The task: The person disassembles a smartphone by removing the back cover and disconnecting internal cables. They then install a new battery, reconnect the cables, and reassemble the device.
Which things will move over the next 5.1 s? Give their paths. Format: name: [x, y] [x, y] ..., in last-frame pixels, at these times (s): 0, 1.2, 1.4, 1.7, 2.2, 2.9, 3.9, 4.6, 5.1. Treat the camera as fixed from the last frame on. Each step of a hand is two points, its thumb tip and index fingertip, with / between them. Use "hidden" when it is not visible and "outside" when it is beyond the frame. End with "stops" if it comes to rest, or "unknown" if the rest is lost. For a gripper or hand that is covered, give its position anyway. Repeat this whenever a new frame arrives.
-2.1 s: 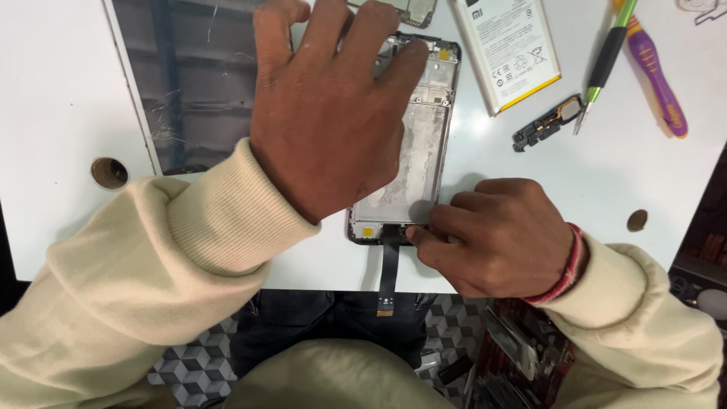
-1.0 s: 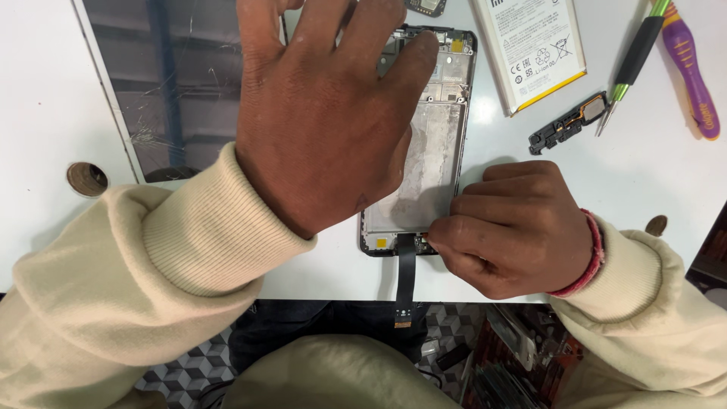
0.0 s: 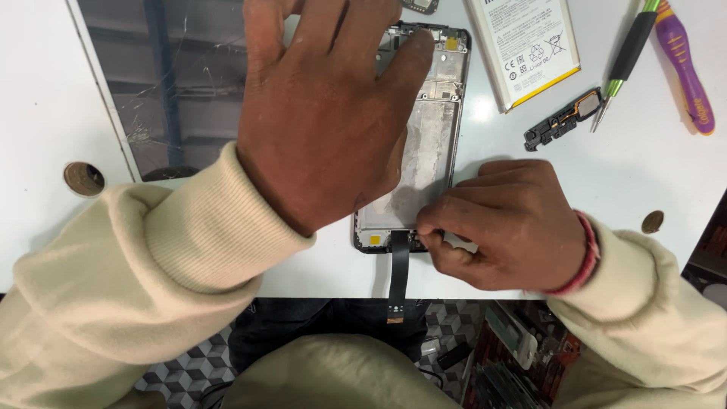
left hand: [353, 99]/[390, 60] [352, 85]/[392, 60] [357, 80]/[392, 58] [362, 86]/[401, 54] [361, 84]/[397, 54] [354, 83]/[391, 56] [357, 91]/[395, 59] [352, 87]/[385, 67] [357, 84]/[396, 55]
right hand: [429, 229]/[430, 228] [439, 242]/[427, 238] [438, 244]/[426, 238] [442, 245]/[420, 242] [463, 242]/[436, 251] [437, 243]/[425, 240] [456, 249]/[433, 252] [435, 245]/[428, 241] [444, 249]/[428, 243]

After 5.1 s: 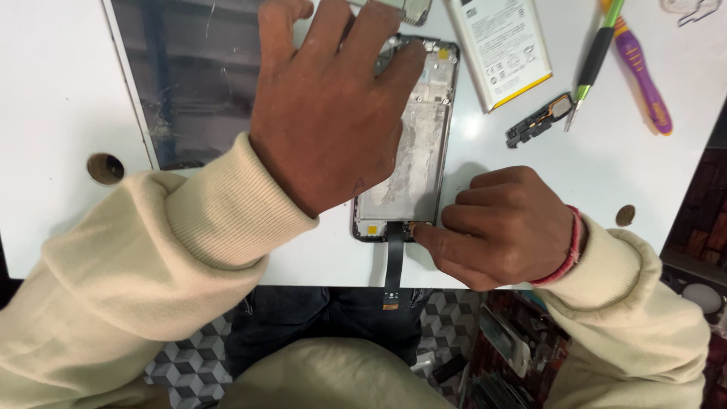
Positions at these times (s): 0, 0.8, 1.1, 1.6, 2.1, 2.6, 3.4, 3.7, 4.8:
left hand: [358, 85]/[392, 60] [367, 85]/[404, 52] [364, 84]/[401, 51] [367, 83]/[392, 57] [366, 84]/[392, 62] [363, 96]/[387, 67] [358, 90]/[380, 74] stops
right hand: [439, 235]/[424, 230] [424, 228]/[450, 226] [432, 222]/[431, 216] [421, 226]/[426, 216] [424, 224]/[425, 220] [422, 228]/[424, 221] [455, 230]/[428, 229] [435, 237]/[457, 243] [430, 230]/[426, 218]

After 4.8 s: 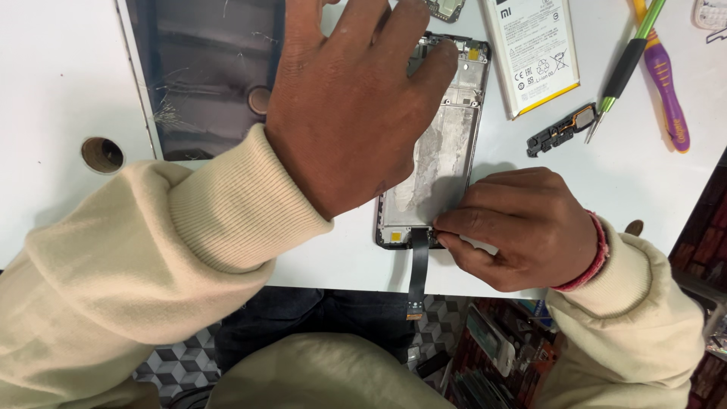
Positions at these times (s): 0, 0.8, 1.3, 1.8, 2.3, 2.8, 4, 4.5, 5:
left hand: [378, 85]/[406, 66] [378, 81]/[403, 72] [379, 84]/[410, 67] [373, 76]/[410, 66] [384, 73]/[431, 50] [377, 69]/[429, 52] [382, 73]/[420, 55] [377, 75]/[413, 59] [374, 71]/[411, 61]
right hand: [444, 235]/[442, 223] [452, 243]/[441, 233] [467, 241]/[454, 242] [454, 234]/[484, 252] [485, 239]/[467, 245] [476, 236]/[455, 244] [466, 232]/[448, 235] [468, 233]/[447, 238] [460, 238]/[442, 235]

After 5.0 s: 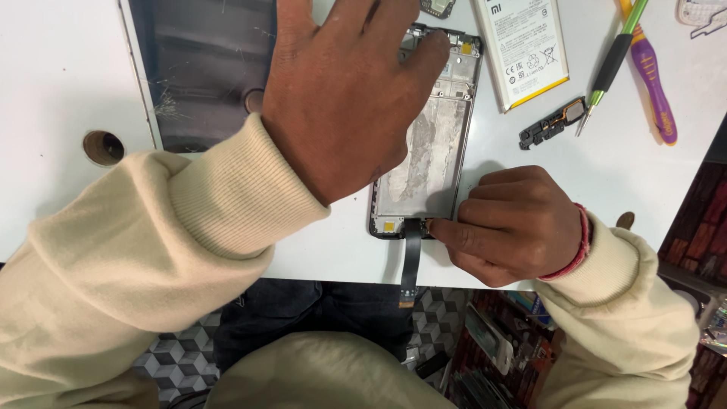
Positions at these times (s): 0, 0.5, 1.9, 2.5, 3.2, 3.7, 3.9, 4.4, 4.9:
left hand: [365, 69]/[400, 59] [374, 75]/[405, 57] [366, 71]/[417, 53] [364, 76]/[411, 57] [367, 82]/[406, 60] [380, 112]/[419, 63] [372, 88]/[408, 66] [366, 83]/[405, 67] [361, 82]/[400, 69]
right hand: [453, 228]/[436, 226] [458, 235]/[433, 228] [445, 220]/[474, 216] [439, 227]/[464, 221] [430, 224]/[460, 227] [428, 232]/[454, 229] [443, 230]/[468, 229] [440, 229]/[443, 218] [438, 226]/[442, 221]

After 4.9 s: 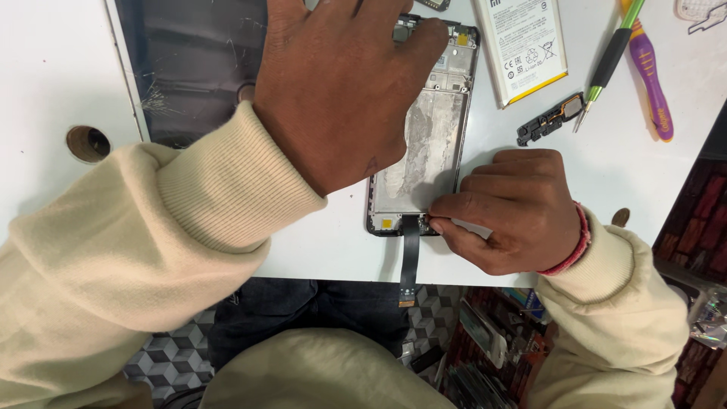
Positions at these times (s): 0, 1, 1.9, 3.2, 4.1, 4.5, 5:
open smartphone frame with flex cable: [423, 127] [424, 129] [422, 124] [411, 114] [413, 105] [411, 99] [416, 93]
small charging circuit board: [433, 224] [434, 226] [434, 223] [430, 210] [439, 202] stops
left hand: [359, 67]/[400, 53] [366, 71]/[402, 55] [368, 62]/[403, 43] [414, 204]/[427, 175] [422, 205]/[434, 179] [422, 198]/[429, 179] [431, 182]/[433, 181]
right hand: [437, 218]/[441, 212] [467, 217]/[442, 227] [463, 213]/[441, 223] [449, 212]/[452, 211] [445, 215]/[481, 210] [447, 215]/[480, 205] [448, 210]/[479, 201]

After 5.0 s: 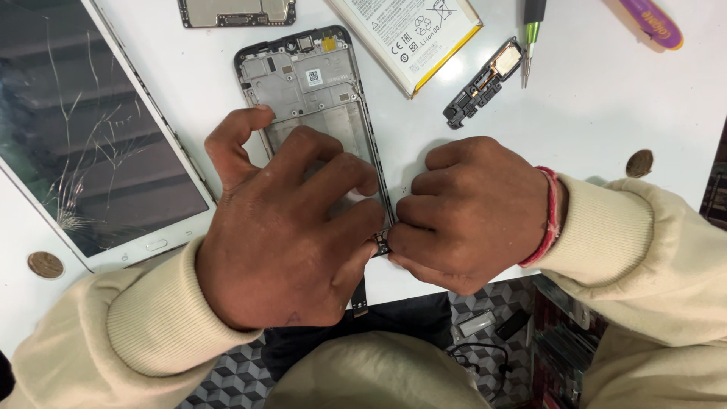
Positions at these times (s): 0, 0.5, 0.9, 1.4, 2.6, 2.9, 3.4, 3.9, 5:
open smartphone frame with flex cable: [315, 145] [312, 148] [318, 152] [323, 159] [314, 153] [314, 153] [312, 161] [313, 168] [318, 199]
small charging circuit board: [381, 244] [380, 245] [384, 249] [387, 254] [385, 249] [390, 247] [387, 252] [380, 259] [385, 268]
left hand: [361, 234]/[364, 230] [350, 247]/[348, 257] [373, 248]/[360, 241] [365, 245]/[375, 261] [353, 248]/[359, 257] [353, 244]/[361, 257] [353, 252]/[364, 257] [343, 222]/[372, 231] [275, 147]/[303, 130]
right hand: [396, 249]/[427, 232] [399, 249]/[429, 238] [413, 247]/[438, 241] [401, 260]/[427, 245] [404, 249]/[427, 241] [402, 255]/[437, 243] [404, 254]/[419, 249] [408, 251]/[390, 256] [423, 265]/[389, 264]

